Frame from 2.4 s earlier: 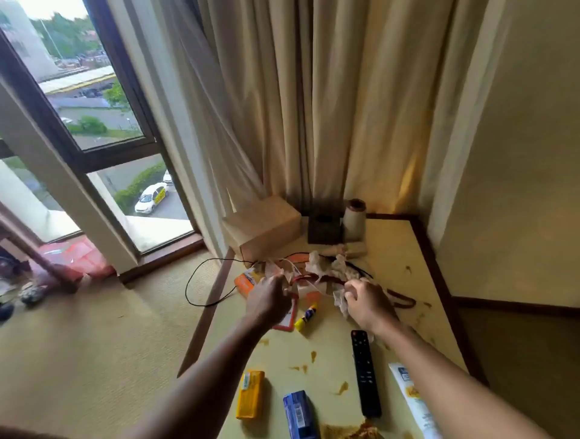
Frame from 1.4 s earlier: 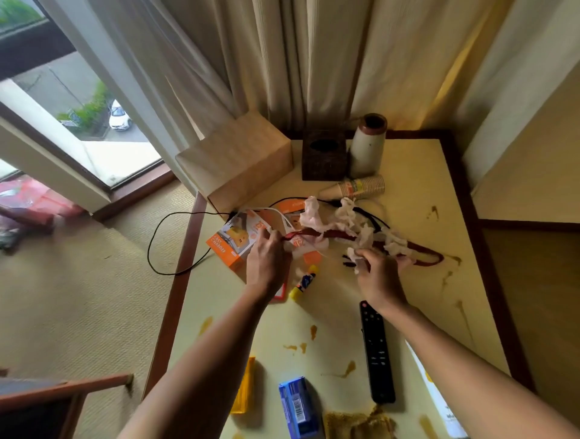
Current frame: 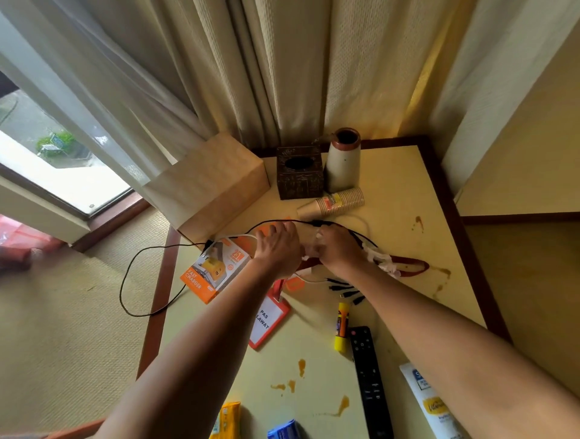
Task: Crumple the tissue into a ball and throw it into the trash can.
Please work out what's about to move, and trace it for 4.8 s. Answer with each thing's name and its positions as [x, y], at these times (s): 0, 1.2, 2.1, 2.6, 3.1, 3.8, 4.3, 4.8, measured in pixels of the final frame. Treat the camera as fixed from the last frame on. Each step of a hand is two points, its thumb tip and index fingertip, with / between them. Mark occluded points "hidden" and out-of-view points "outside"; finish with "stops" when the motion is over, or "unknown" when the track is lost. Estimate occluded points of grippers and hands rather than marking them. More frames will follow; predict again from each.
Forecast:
crumpled white tissue: [306, 248] [351, 253] [336, 222] [341, 224] [348, 238] [356, 217] outside outside
crumpled pinkish-white tissue: [319, 246] [366, 268] [373, 259] [365, 262] [363, 267] [398, 263] outside outside
red badge holder with lanyard: [266, 320] [257, 308] [269, 317] stops
left hand: [305, 245]/[289, 227] [353, 263]/[348, 234] [319, 217]/[337, 206] [343, 224]/[336, 228] [339, 230]/[337, 235] [337, 202]/[344, 212] outside outside
right hand: [314, 246]/[319, 242] [369, 287]/[370, 250] [397, 256]/[383, 248] [376, 245]/[378, 241] [367, 272]/[366, 255] [429, 247]/[411, 243] outside outside

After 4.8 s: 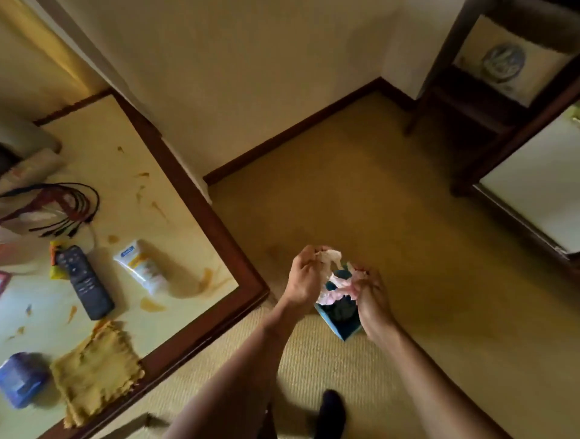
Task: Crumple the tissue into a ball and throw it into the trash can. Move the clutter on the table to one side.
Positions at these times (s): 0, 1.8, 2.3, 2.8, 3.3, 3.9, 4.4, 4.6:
black remote control: [87, 282] [87, 282] [87, 282] [82, 268] [75, 263] outside outside outside
white lotion tube: [141, 268] [141, 268] [141, 268] [143, 260] [128, 239] outside outside outside
left hand: [317, 267]/[333, 259] [292, 280]/[301, 272] [73, 305]/[87, 308] [93, 274]/[74, 271] [83, 268]/[67, 271] outside outside outside
right hand: [354, 287]/[351, 270] [322, 278]/[321, 260] [143, 286]/[144, 279] [135, 279]/[139, 241] [103, 250]/[119, 224] outside outside outside

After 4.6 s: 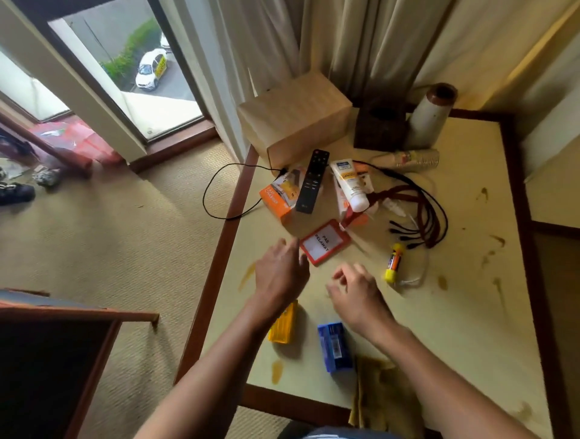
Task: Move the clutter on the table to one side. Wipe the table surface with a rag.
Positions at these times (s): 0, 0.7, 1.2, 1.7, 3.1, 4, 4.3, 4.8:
small yellow case: [284, 324] [294, 293] [332, 194] [333, 203] [327, 215] stops
small blue case: [335, 347] [342, 318] [396, 198] [382, 184] stops
mustard yellow rag: [382, 398] [382, 398] [382, 398] [382, 398] [382, 398] [382, 324] [373, 338] [317, 311]
left hand: [306, 252]/[299, 241] [306, 304]/[286, 277] [346, 201]/[322, 178] [346, 220]/[326, 190] [382, 248]/[391, 219] [335, 370]/[331, 336] [304, 356]/[301, 323] [224, 305]/[217, 277]
right hand: [329, 281]/[334, 279] [328, 326]/[350, 303] [386, 201]/[403, 193] [401, 215]/[407, 212] [419, 304]/[416, 298] [364, 342]/[378, 309] [355, 355]/[369, 321] [293, 323]/[313, 292]

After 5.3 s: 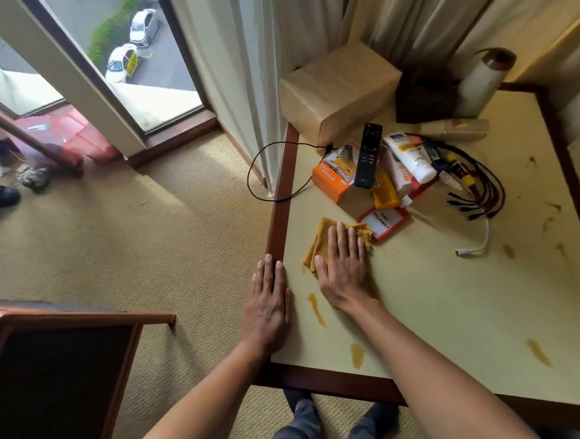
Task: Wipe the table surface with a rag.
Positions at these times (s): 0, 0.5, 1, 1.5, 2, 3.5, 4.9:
mustard yellow rag: [337, 246] [309, 233] [294, 223] [356, 321] [396, 337] [417, 337] outside
left hand: [287, 289]/[275, 263] [281, 288]/[274, 261] [272, 300]/[268, 261] [285, 290]/[276, 262] [286, 294]/[278, 264] [348, 316]/[333, 281] [488, 331]/[459, 296]
right hand: [320, 257]/[337, 231] [293, 242]/[305, 215] [284, 233]/[292, 207] [342, 335]/[347, 298] [375, 351]/[380, 312] [393, 351]/[398, 313] outside

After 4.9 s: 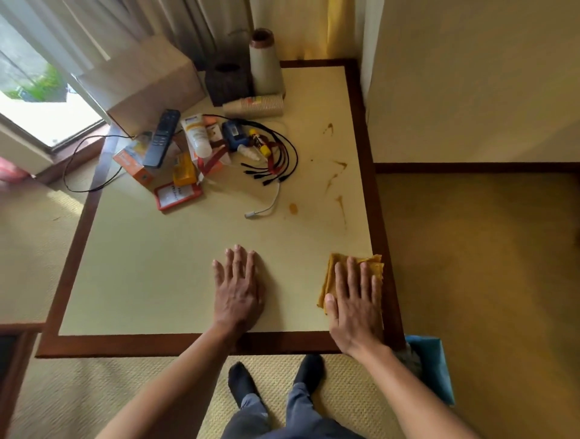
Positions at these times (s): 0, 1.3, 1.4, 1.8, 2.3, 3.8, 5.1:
mustard yellow rag: [351, 282] [321, 163] [318, 191] [321, 153] [302, 190] [339, 279] [97, 264]
left hand: [260, 279]/[249, 253] [253, 242]/[235, 217] [253, 241]/[235, 217] [253, 241]/[235, 215] [253, 239]/[234, 213] [254, 239]/[234, 212] [61, 290]/[56, 269]
right hand: [332, 294]/[344, 265] [308, 170]/[318, 152] [303, 201]/[313, 180] [305, 159]/[319, 143] [284, 198]/[299, 180] [322, 294]/[330, 264] [82, 280]/[95, 249]

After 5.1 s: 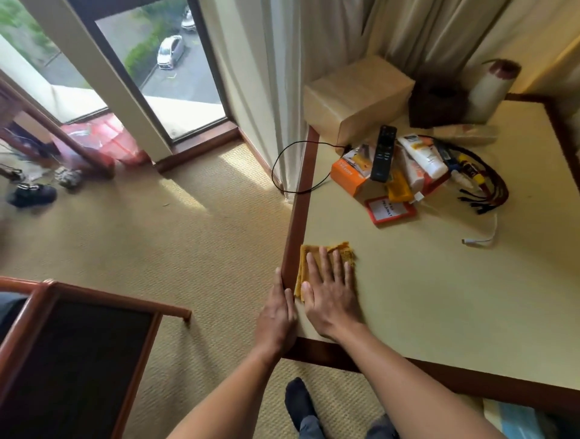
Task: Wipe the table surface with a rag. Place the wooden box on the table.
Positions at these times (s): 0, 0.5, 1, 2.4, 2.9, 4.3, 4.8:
mustard yellow rag: [324, 270] [324, 306] [341, 306] stops
wooden box: [359, 100] [359, 100] [359, 100] [401, 14] outside [522, 313] [515, 308]
left hand: [290, 290]/[278, 267] [284, 283]/[276, 267] [339, 161]/[335, 159] [331, 8]/[336, 28] [495, 31]/[468, 69] [444, 305]/[424, 273] [413, 193]/[404, 176]
right hand: [306, 284]/[314, 254] [315, 312]/[315, 286] [402, 162]/[395, 156] outside outside outside [501, 198]/[498, 180]

